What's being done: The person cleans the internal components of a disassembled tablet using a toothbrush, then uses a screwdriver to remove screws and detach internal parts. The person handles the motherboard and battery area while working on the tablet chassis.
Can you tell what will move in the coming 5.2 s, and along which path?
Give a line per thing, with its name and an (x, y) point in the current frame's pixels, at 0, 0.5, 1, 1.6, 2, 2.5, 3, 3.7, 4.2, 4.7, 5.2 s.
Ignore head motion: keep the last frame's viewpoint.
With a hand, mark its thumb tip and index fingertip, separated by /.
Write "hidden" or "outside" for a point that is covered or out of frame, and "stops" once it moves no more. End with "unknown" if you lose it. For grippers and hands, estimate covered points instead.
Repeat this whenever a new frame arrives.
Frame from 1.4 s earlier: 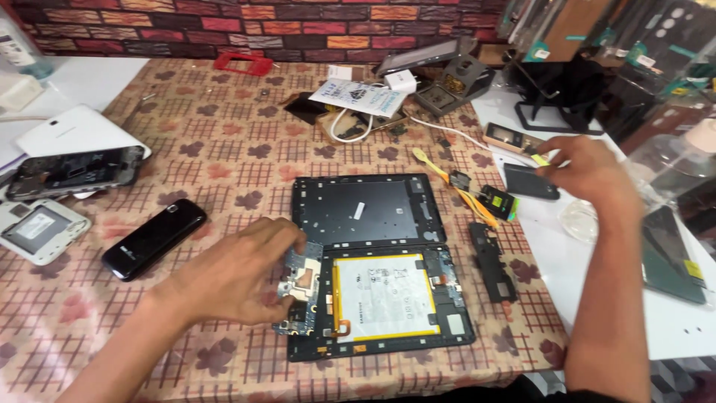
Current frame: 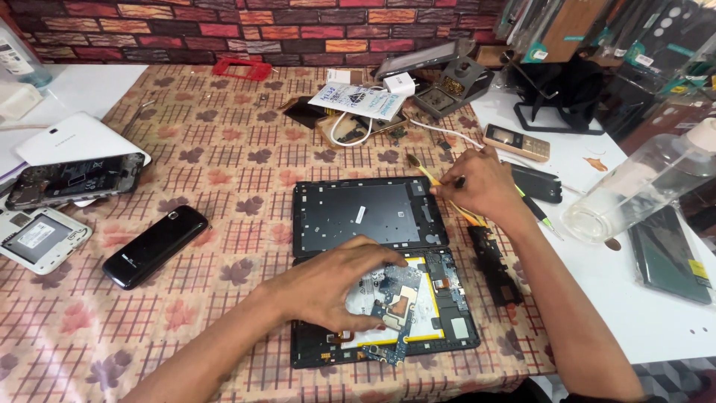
yellow and orange toothbrush: (445, 193) (465, 235) (431, 258) (428, 249) (435, 264) (426, 253) (450, 248) (425, 263) (425, 270) (433, 263) (436, 286)
left hand: (375, 328)/(398, 260) (376, 333)/(389, 238) (376, 336)/(389, 234) (377, 339)/(393, 238) (375, 340)/(393, 238) (375, 341)/(393, 240) (376, 337)/(392, 240) (384, 324)/(405, 253) (380, 324)/(394, 276) stops
right hand: (441, 194)/(447, 187) (475, 233)/(463, 225) (452, 263)/(431, 255) (442, 262)/(435, 262) (449, 269)/(432, 265) (439, 257)/(428, 248) (456, 258)/(446, 250) (437, 272)/(426, 263) (436, 275)/(431, 266) (448, 271)/(439, 262) (452, 287)/(436, 284)

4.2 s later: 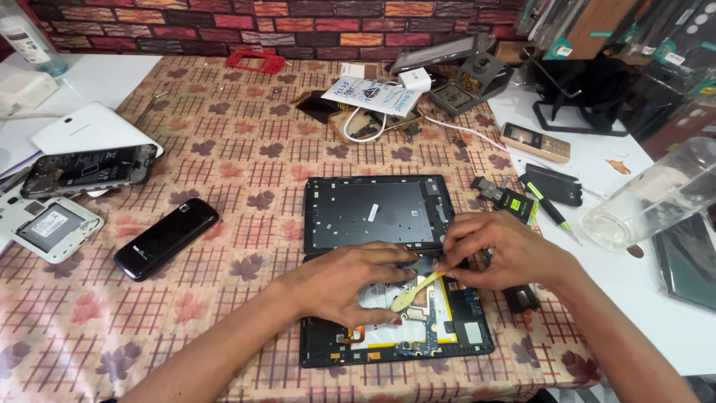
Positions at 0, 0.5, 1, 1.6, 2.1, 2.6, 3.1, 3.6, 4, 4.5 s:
yellow and orange toothbrush: (441, 271) (449, 264) (452, 288) (448, 271) (431, 290) (445, 286) (436, 262) (440, 259) (461, 233) (449, 231)
left hand: (393, 324)/(408, 276) (388, 323)/(409, 275) (388, 321)/(408, 276) (385, 319)/(406, 275) (389, 322)/(404, 282) (388, 319)/(405, 279) (384, 321)/(410, 274) (366, 293)/(409, 276) (399, 304)/(409, 278) (399, 322)/(414, 228)
right hand: (452, 277)/(448, 267) (465, 273)/(455, 263) (469, 289)/(453, 286) (460, 281)/(443, 283) (447, 297)/(426, 297) (447, 296)/(432, 297) (449, 275)/(431, 272) (449, 268)/(431, 264) (466, 248)/(446, 242) (457, 249)/(439, 242)

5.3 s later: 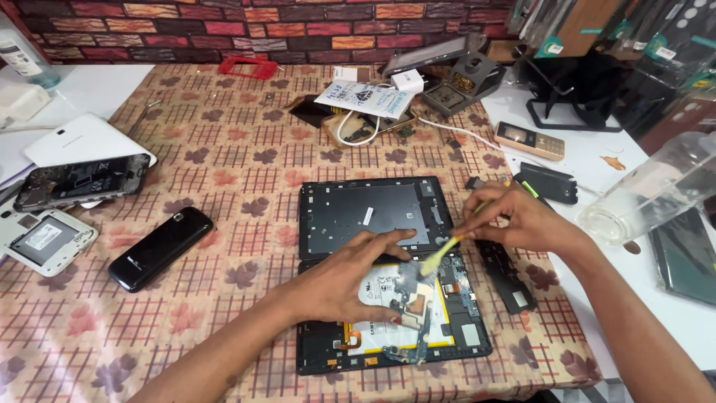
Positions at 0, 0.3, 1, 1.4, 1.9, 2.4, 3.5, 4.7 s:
blue tablet motherboard: (411, 311) (394, 299) (387, 296) (389, 294) (389, 294) (391, 292) (388, 263) (382, 304)
yellow and orange toothbrush: (462, 233) (463, 209) (446, 218) (447, 220) (446, 222) (446, 224) (453, 203) (440, 271)
left hand: (399, 327)/(409, 231) (390, 296)/(418, 263) (369, 317)/(393, 236) (372, 318)/(396, 238) (373, 316)/(400, 235) (376, 314)/(402, 239) (372, 270)/(387, 211) (384, 342)/(390, 288)
right hand: (468, 242)/(452, 232) (473, 216)/(460, 203) (457, 225)/(442, 214) (456, 226)/(443, 216) (453, 227)/(441, 218) (452, 228)/(441, 218) (463, 210)/(453, 199) (453, 276)/(441, 264)

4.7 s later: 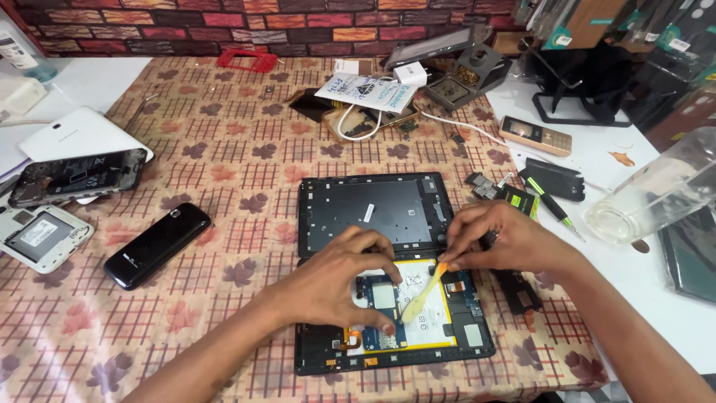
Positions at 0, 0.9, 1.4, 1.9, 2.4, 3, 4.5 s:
blue tablet motherboard: (383, 302) (397, 298) (398, 300) (399, 300) (402, 301) (402, 300) (398, 306)
yellow and orange toothbrush: (442, 269) (435, 285) (425, 266) (432, 290) (434, 283) (464, 285) (428, 248)
left hand: (384, 342)/(391, 286) (371, 299)/(409, 277) (359, 299)/(409, 278) (367, 298)/(411, 278) (364, 298)/(412, 280) (372, 296)/(411, 275) (394, 356)/(408, 225)
right hand: (455, 274)/(444, 262) (447, 287)/(436, 275) (436, 280)/(431, 271) (437, 286)/(435, 279) (443, 290)/(434, 279) (472, 286)/(463, 277) (439, 263)/(433, 252)

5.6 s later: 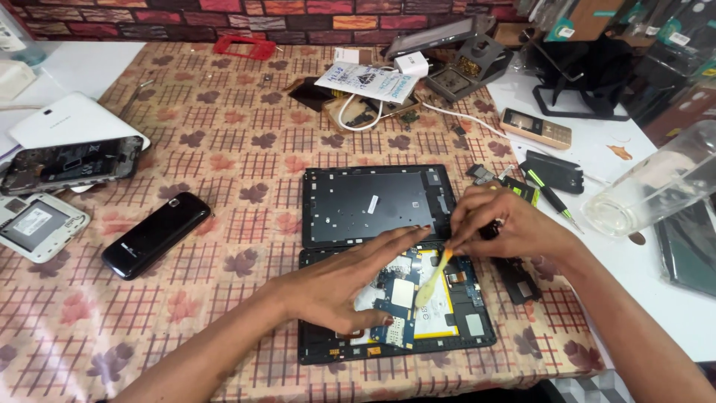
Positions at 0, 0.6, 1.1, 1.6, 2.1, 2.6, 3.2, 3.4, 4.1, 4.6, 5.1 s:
blue tablet motherboard: (399, 299) (401, 299) (400, 298) (402, 298) (411, 299) (411, 299) (407, 296) (417, 298) (395, 301) stops
yellow and orange toothbrush: (447, 254) (447, 257) (454, 220) (439, 220) (454, 221) (463, 212) (452, 228) (441, 247) (457, 214) (454, 220) (449, 221)
left hand: (381, 328)/(422, 231) (388, 335)/(429, 241) (397, 352)/(411, 214) (398, 352)/(410, 212) (395, 347)/(416, 219) (401, 356)/(417, 226) (422, 344)/(415, 211) (415, 363)/(419, 217) (419, 375)/(412, 211) (419, 365)/(409, 207) (419, 365)/(407, 207)
right hand: (460, 263)/(450, 251) (462, 258)/(452, 246) (462, 229)/(453, 216) (454, 227)/(445, 213) (466, 228)/(456, 214) (474, 218)/(465, 203) (463, 237)/(454, 223) (453, 252)/(443, 238) (455, 233)/(459, 227) (464, 226)/(464, 220) (458, 227)/(458, 218)

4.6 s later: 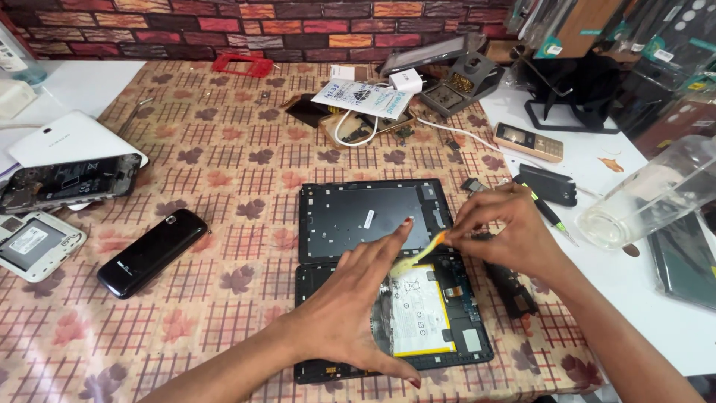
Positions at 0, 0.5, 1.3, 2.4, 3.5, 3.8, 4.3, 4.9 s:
blue tablet motherboard: (386, 313) (385, 316) (386, 313) (388, 312) (378, 307) (377, 307) (380, 310) (376, 303)
yellow and orange toothbrush: (444, 236) (440, 237) (439, 265) (439, 275) (439, 239) (442, 242) (445, 253) (441, 262)
left hand: (413, 382)/(399, 224) (413, 381)/(398, 224) (417, 374)/(390, 221) (418, 379)/(394, 225) (398, 371)/(390, 216) (397, 369)/(387, 215) (405, 372)/(387, 214) (410, 358)/(375, 207)
right hand: (454, 242)/(453, 235) (449, 243)/(448, 234) (452, 270)/(439, 261) (451, 280)/(443, 274) (447, 243)/(463, 241) (454, 248)/(461, 242) (457, 261)/(453, 250) (451, 271)/(448, 264)

